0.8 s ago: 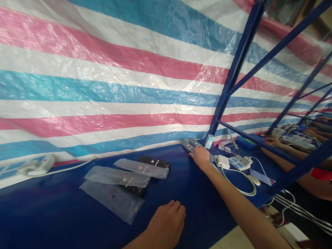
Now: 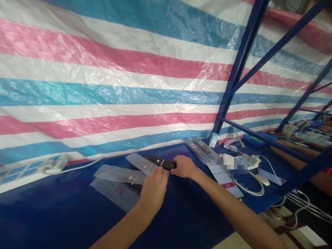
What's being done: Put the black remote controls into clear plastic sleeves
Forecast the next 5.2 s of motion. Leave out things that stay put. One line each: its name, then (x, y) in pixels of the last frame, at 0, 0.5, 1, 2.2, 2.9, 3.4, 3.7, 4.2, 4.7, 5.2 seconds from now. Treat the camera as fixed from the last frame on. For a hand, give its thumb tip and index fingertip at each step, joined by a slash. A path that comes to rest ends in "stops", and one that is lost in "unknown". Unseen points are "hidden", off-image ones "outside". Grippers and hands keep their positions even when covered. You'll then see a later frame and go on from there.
black remote control: (161, 163) (182, 166) (211, 187) (184, 184) (177, 175) (187, 151) (189, 154) stops
clear plastic sleeve: (145, 165) (170, 164) (175, 162) (174, 170) (176, 174) (187, 151) (189, 155) stops
black remote control: (134, 167) (134, 167) (134, 167) (134, 167) (134, 167) (134, 167) (134, 167) (155, 170) (174, 173) (192, 182)
clear plastic sleeve: (119, 174) (119, 174) (119, 174) (119, 174) (119, 174) (119, 174) (119, 174) (122, 174) (124, 174) (166, 166)
left hand: (161, 176)/(165, 176) (175, 186)/(180, 185) (177, 179)/(179, 180) (190, 194)/(194, 196) (180, 221)/(180, 228) (180, 221)/(181, 226) (159, 182)/(158, 184) (149, 183)/(154, 182) (146, 181)/(149, 182) (164, 187)/(170, 188)
right hand: (172, 169)/(175, 165) (186, 172)/(191, 169) (219, 202)/(226, 205) (201, 203)/(206, 204) (179, 186)/(186, 182) (188, 156)/(192, 155) (166, 174)/(170, 165) (167, 178)/(172, 173) (181, 183)/(187, 178) (198, 191)/(205, 193)

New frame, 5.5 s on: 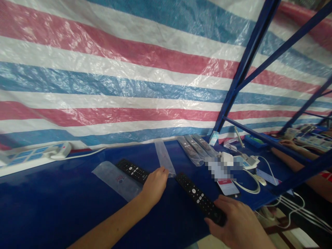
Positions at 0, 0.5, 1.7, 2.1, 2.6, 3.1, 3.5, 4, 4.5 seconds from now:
black remote control: (200, 198) (191, 202) (168, 170) (165, 167) (176, 150) (174, 153) stops
clear plastic sleeve: (164, 158) (165, 159) (168, 170) (165, 168) (175, 150) (173, 155) stops
black remote control: (133, 171) (133, 171) (133, 171) (133, 171) (133, 171) (130, 172) (171, 173) (177, 199) (173, 199)
clear plastic sleeve: (118, 181) (118, 181) (118, 181) (118, 181) (118, 181) (113, 181) (137, 169) (138, 164) (143, 167)
left hand: (165, 173)/(166, 178) (166, 178)/(169, 181) (174, 194)/(173, 191) (141, 192)/(139, 197) (140, 195)/(138, 195) (132, 197)/(133, 202) (139, 195)/(148, 192) (147, 181)/(152, 182) (151, 188)/(159, 187)
right hand: (208, 216)/(213, 216) (201, 217)/(204, 217) (184, 187)/(186, 184) (164, 179)/(175, 176) (177, 154)/(184, 153) (138, 182)/(148, 175) (179, 183)/(186, 183) (192, 217)/(197, 216) (179, 211)/(184, 210)

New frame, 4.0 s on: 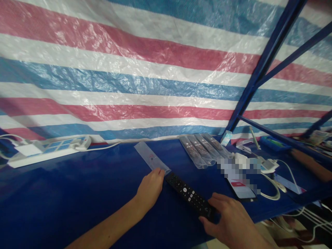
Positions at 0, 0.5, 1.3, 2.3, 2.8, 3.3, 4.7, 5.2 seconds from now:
black remote control: (190, 196) (186, 195) (161, 167) (169, 151) (180, 148) (183, 149) stops
clear plastic sleeve: (151, 158) (155, 162) (160, 168) (169, 152) (179, 149) (185, 149) stops
left hand: (159, 176)/(163, 178) (163, 183)/(170, 182) (170, 192)/(176, 189) (160, 201)/(164, 203) (161, 201)/(164, 203) (160, 197)/(161, 203) (153, 182)/(153, 185) (156, 186)/(156, 190)
right hand: (204, 215)/(209, 215) (191, 208)/(196, 207) (177, 182)/(180, 181) (172, 157)/(181, 155) (179, 151)/(185, 153) (157, 177)/(163, 178) (162, 174)/(166, 172) (178, 154)/(180, 154)

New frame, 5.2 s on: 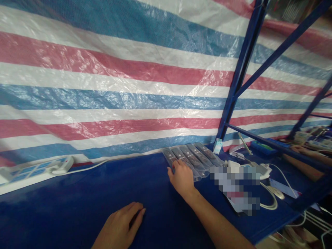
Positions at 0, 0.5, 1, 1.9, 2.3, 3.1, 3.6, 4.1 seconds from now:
black remote control: (173, 160) (173, 160) (173, 161) (149, 177) stops
clear plastic sleeve: (173, 160) (173, 160) (173, 161) (150, 178) stops
left hand: (144, 210)/(145, 214) (146, 212)/(147, 216) (146, 213)/(147, 218) (135, 167)/(134, 168) (138, 164)/(136, 168) (140, 162)/(140, 167) (137, 162)/(138, 166) (136, 163)/(139, 161)
right hand: (170, 168)/(171, 168) (174, 170)/(178, 165) (177, 171)/(175, 170) (153, 196)/(157, 198) (153, 196)/(157, 198) (153, 196)/(158, 199) (154, 194)/(159, 198) (155, 192)/(159, 196)

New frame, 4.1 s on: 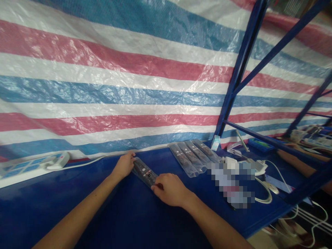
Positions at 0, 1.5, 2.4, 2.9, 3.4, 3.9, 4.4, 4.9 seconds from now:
black remote control: (183, 159) (183, 159) (183, 159) (183, 159) (180, 157) (161, 168) (161, 170) (162, 172)
clear plastic sleeve: (184, 160) (184, 160) (184, 160) (184, 160) (180, 157) (161, 168) (161, 170) (164, 174)
black remote control: (145, 173) (152, 171) (148, 179) (138, 184) stops
clear plastic sleeve: (145, 173) (143, 166) (114, 195) (116, 199) (117, 206) stops
left hand: (134, 159)/(137, 158) (134, 133)/(136, 138) (107, 158)/(103, 164) (108, 168)/(111, 171) (104, 168)/(107, 168) (128, 160)/(130, 159) (152, 156)/(149, 157) (153, 158)/(151, 157)
right hand: (152, 187)/(156, 191) (164, 189)/(166, 184) (152, 188)/(161, 182) (149, 178)/(157, 176) (182, 168)/(182, 170) (171, 183)/(172, 189) (170, 185)/(172, 192) (170, 174)/(173, 181)

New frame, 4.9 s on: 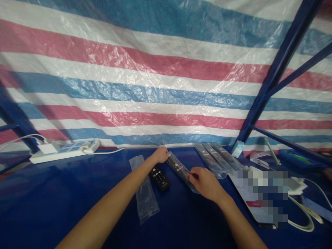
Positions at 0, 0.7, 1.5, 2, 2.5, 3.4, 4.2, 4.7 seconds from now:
black remote control: (209, 160) (209, 160) (209, 160) (209, 160) (209, 160) (191, 167) (192, 166) (194, 166)
clear plastic sleeve: (210, 161) (210, 161) (210, 161) (210, 161) (210, 161) (192, 167) (192, 166) (195, 168)
black remote control: (179, 169) (187, 167) (184, 169) (181, 168) (172, 172) stops
clear plastic sleeve: (181, 172) (188, 167) (178, 143) (165, 162) (157, 175) stops
left hand: (171, 155)/(169, 153) (178, 137)/(179, 141) (174, 109)/(173, 113) unknown
right hand: (189, 173)/(191, 181) (199, 165)/(200, 174) (185, 184)/(190, 180) (185, 181)/(192, 182) (187, 168)/(194, 168) (198, 184)/(200, 192) (200, 172)/(203, 182) (206, 168)/(208, 178)

